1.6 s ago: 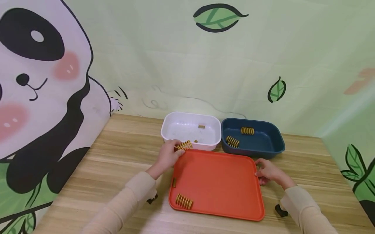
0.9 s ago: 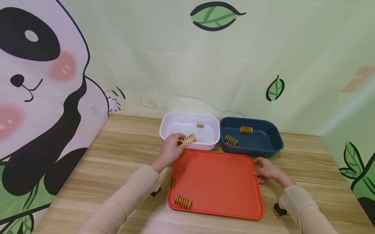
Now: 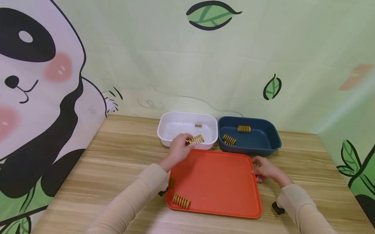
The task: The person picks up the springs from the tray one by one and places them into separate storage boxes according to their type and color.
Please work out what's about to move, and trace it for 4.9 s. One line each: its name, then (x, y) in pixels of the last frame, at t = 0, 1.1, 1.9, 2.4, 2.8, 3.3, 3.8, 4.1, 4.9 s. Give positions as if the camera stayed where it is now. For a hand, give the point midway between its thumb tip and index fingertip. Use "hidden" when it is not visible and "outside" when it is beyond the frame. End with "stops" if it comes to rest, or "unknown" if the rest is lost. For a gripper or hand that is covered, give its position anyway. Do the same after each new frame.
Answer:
large yellow coil spring: (196, 140) (212, 141) (220, 140) (225, 140) (227, 139) (229, 139) (228, 139) (230, 138) (234, 142)
left hand: (192, 139) (206, 140) (214, 140) (219, 139) (221, 138) (223, 137) (223, 136) (225, 136) (228, 139)

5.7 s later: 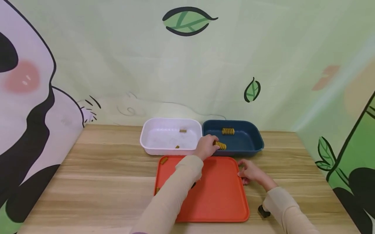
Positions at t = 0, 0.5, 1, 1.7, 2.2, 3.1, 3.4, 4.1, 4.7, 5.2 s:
large yellow coil spring: (220, 146) (221, 146) (221, 145) (222, 146) (223, 146) (231, 144) stops

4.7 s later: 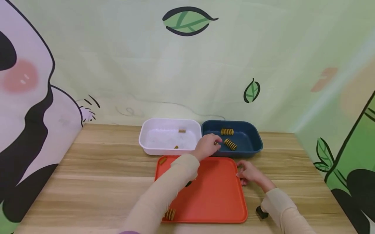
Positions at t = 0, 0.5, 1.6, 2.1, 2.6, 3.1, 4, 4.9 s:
small yellow spring: (162, 161) (162, 161) (162, 161) hidden hidden hidden (164, 162) (172, 156)
left hand: (217, 142) (215, 144) (193, 157) (180, 156) (170, 156) (165, 158) (165, 160) (171, 154)

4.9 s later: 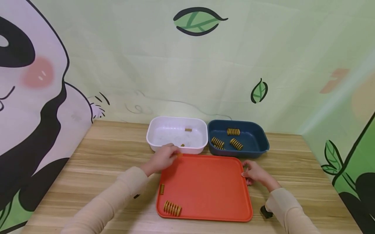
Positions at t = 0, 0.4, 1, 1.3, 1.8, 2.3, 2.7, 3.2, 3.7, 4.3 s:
small yellow spring: (178, 154) (177, 144) (177, 139) (177, 137) (177, 137) (176, 139) (176, 142) (175, 145) hidden hidden
left hand: (178, 151) (176, 142) (177, 137) (176, 136) (175, 136) (175, 138) (175, 138) (175, 136) (176, 138) (176, 143)

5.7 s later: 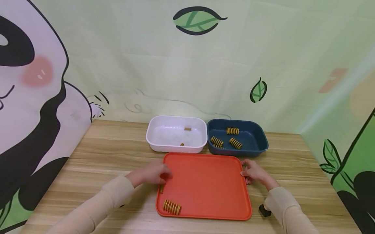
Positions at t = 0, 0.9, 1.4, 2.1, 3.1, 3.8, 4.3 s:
small yellow spring: (161, 189) (165, 189) (169, 188) (173, 178) (173, 145) (171, 138) (168, 136)
left hand: (168, 175) (168, 179) (167, 181) (172, 173) (171, 144) (170, 137) (167, 136)

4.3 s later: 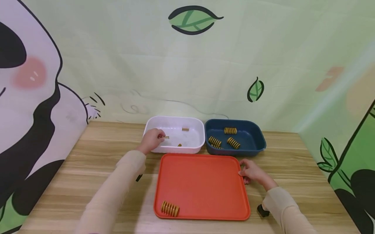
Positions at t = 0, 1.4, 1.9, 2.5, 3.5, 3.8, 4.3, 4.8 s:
left hand: (164, 137) (163, 140) (163, 139) (165, 135) (166, 143) (163, 150) (163, 161) (161, 165)

